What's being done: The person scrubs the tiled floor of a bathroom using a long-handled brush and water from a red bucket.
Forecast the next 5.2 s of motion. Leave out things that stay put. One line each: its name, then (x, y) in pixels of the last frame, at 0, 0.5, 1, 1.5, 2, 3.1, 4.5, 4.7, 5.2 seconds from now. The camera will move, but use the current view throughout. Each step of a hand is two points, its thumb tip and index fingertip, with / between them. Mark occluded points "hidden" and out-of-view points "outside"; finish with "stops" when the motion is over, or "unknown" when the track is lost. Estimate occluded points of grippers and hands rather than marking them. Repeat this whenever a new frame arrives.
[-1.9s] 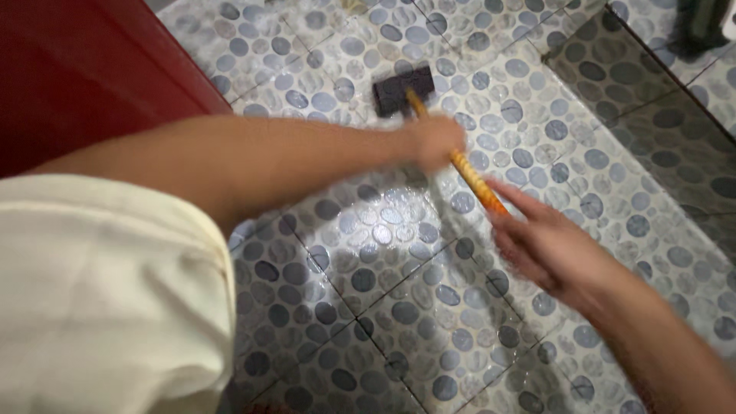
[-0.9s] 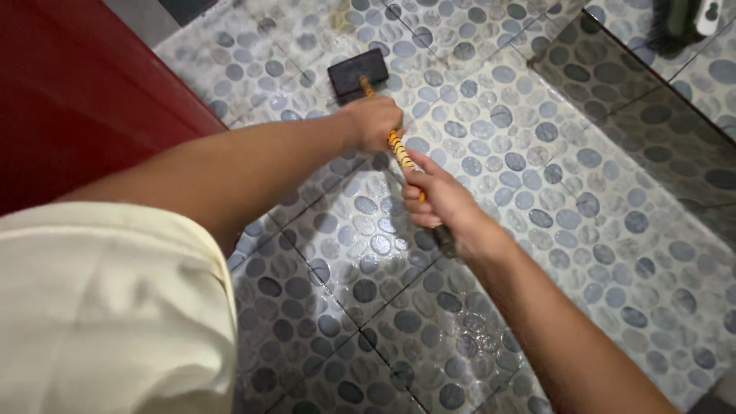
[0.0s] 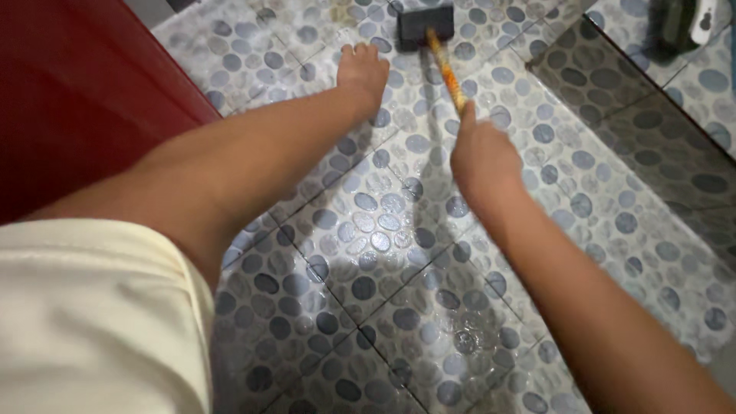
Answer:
long-handled scrub brush with black head and orange striped handle: (446, 72) (441, 54) (397, 113) (451, 180) (478, 248) (473, 187) (476, 181) (481, 189) (483, 274)
left hand: (367, 116)/(378, 70) (353, 97)/(359, 84) (322, 88)/(323, 75) (450, 191)/(477, 162) (467, 253)/(465, 247) (473, 183)/(468, 180) (479, 174)/(469, 173) (487, 177)/(471, 179) (468, 285)/(456, 248)
right hand: (474, 142)/(475, 108) (462, 119)/(465, 90) (422, 188)/(428, 149) (511, 258)/(496, 208) (542, 290)/(518, 267) (518, 234)/(499, 208) (511, 222)/(505, 193) (524, 245)/(504, 209) (545, 373)/(523, 360)

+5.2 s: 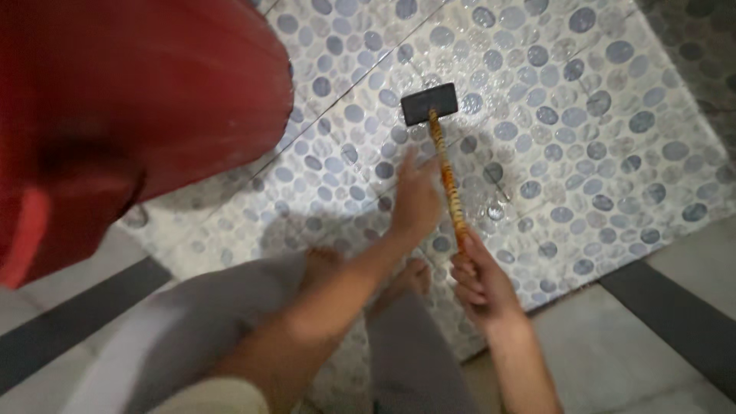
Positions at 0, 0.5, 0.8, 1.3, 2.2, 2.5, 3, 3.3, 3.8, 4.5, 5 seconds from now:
long-handled scrub brush with black head and orange striped handle: (447, 178) (385, 139) (360, 116) (334, 51) (331, 94) (357, 137) (352, 163) (368, 107) (357, 173) (350, 161) (320, 63)
left hand: (441, 184)/(438, 156) (398, 150)/(390, 151) (373, 139)/(368, 143) (347, 71)/(346, 77) (343, 108)/(337, 112) (367, 143)/(363, 142) (358, 177)/(348, 169) (377, 125)/(369, 120) (360, 179)/(355, 178) (354, 159)/(349, 161) (331, 73)/(324, 80)
right hand: (469, 241)/(461, 233) (399, 208)/(388, 203) (376, 207)/(373, 201) (353, 133)/(343, 141) (360, 170)/(361, 187) (377, 217)/(374, 220) (352, 245)/(347, 265) (369, 192)/(357, 210) (367, 258)/(361, 279) (374, 253)/(374, 260) (344, 143)/(346, 162)

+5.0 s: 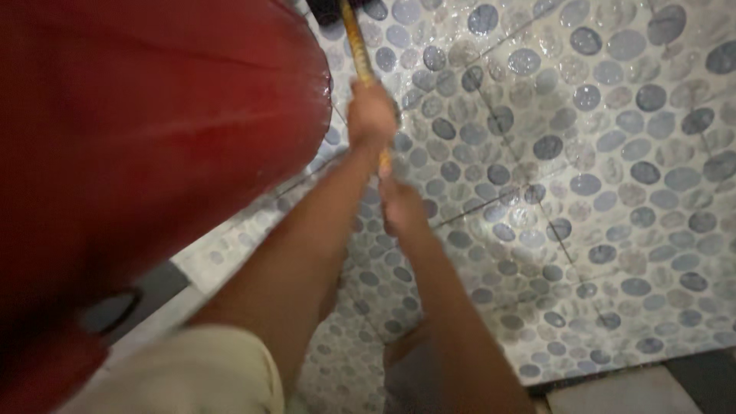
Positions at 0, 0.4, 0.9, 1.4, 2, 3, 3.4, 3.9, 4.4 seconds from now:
long-handled scrub brush with black head and orange striped handle: (365, 76) (423, 216) (417, 263) (478, 218) (541, 212) (390, 203) (423, 295) (395, 263) (356, 242)
left hand: (377, 88)/(366, 92) (430, 226)/(420, 219) (422, 273)/(412, 261) (471, 240)/(465, 225) (539, 229)/(531, 211) (411, 245)/(404, 241) (435, 314)/(432, 308) (408, 277)/(410, 275) (373, 275)/(374, 271)
right hand: (386, 179)/(385, 197) (438, 306)/(432, 311) (391, 351)/(374, 377) (438, 306)/(413, 323) (486, 302)/(466, 306) (430, 308)/(423, 298) (453, 402)/(440, 385) (425, 377)/(415, 353) (390, 352)/(384, 331)

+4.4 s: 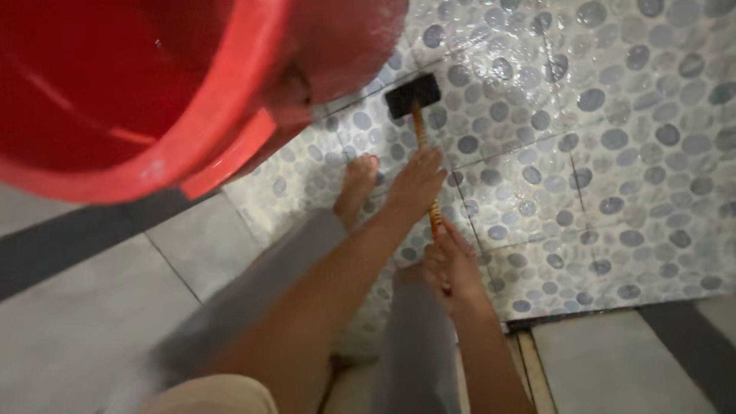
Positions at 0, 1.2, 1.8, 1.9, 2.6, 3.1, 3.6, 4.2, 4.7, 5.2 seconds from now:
long-handled scrub brush with black head and orange striped handle: (423, 149) (434, 175) (433, 188) (473, 203) (554, 215) (546, 233) (510, 229) (489, 206) (461, 260) (378, 185)
left hand: (425, 189)/(425, 187) (470, 201)/(468, 198) (448, 218)/(449, 216) (482, 237)/(490, 229) (414, 164)/(425, 156) (417, 178)/(430, 175) (404, 193)/(415, 190) (374, 186)/(392, 193) (454, 277)/(486, 260) (409, 229)/(406, 212)
right hand: (448, 236)/(440, 224) (483, 228)/(476, 224) (466, 260)/(459, 255) (498, 290)/(490, 287) (530, 259)/(519, 262) (523, 272)/(513, 279) (498, 269)/(487, 277) (481, 255)/(469, 257) (483, 313)/(476, 306) (398, 230)/(401, 240)

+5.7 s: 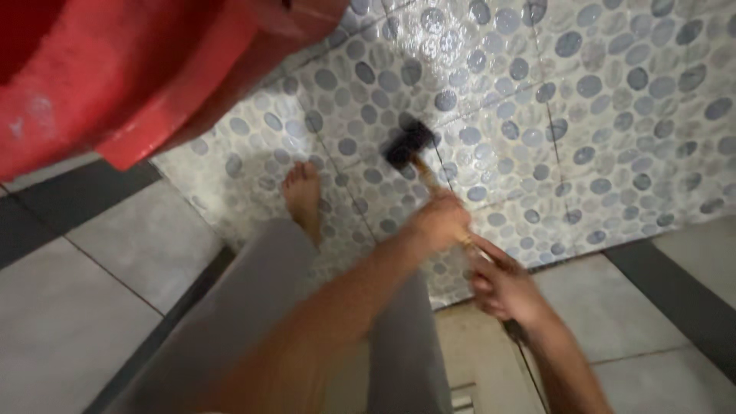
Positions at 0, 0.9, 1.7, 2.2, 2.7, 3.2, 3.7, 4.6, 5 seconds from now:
long-handled scrub brush with black head and orange striped handle: (439, 195) (462, 238) (436, 246) (348, 183) (357, 207) (471, 271) (525, 204) (484, 240) (555, 223)
left hand: (461, 233)/(454, 223) (475, 259)/(477, 243) (460, 279)/(459, 258) (403, 223)/(402, 209) (371, 216)/(373, 207) (474, 289)/(476, 283) (496, 248)/(495, 244) (479, 265)/(470, 254) (506, 241)/(519, 232)
right hand: (469, 257)/(460, 236) (503, 293)/(495, 274) (460, 313)/(454, 294) (384, 251)/(381, 234) (397, 275)/(392, 262) (474, 341)/(466, 340) (517, 285)/(503, 279) (440, 293)/(419, 311) (517, 287)/(498, 301)

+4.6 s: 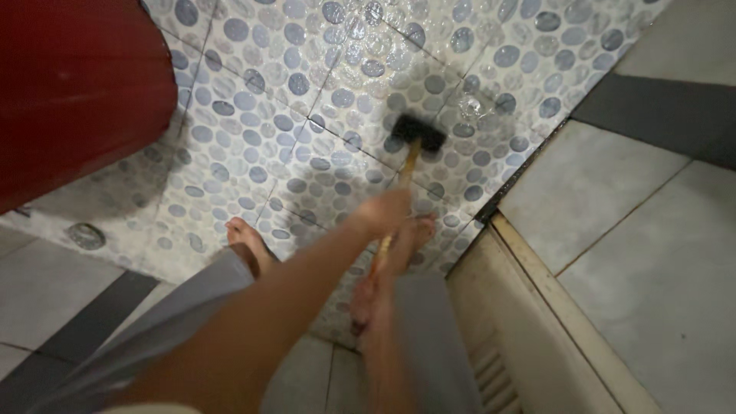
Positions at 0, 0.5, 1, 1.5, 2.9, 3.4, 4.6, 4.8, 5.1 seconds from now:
long-handled scrub brush with black head and orange striped handle: (403, 187) (453, 128) (362, 207) (358, 189) (364, 67) (382, 97) outside outside outside
left hand: (416, 214)/(405, 208) (434, 174)/(444, 158) (369, 226)/(371, 220) (364, 206)/(365, 197) (372, 104)/(373, 89) (301, 140)/(307, 153) (31, 37)/(70, 44) outside outside
right hand: (384, 263)/(371, 290) (440, 215)/(428, 240) (369, 280)/(363, 293) (360, 262)/(356, 273) (383, 166)/(377, 184) (397, 160)/(397, 177) outside outside outside

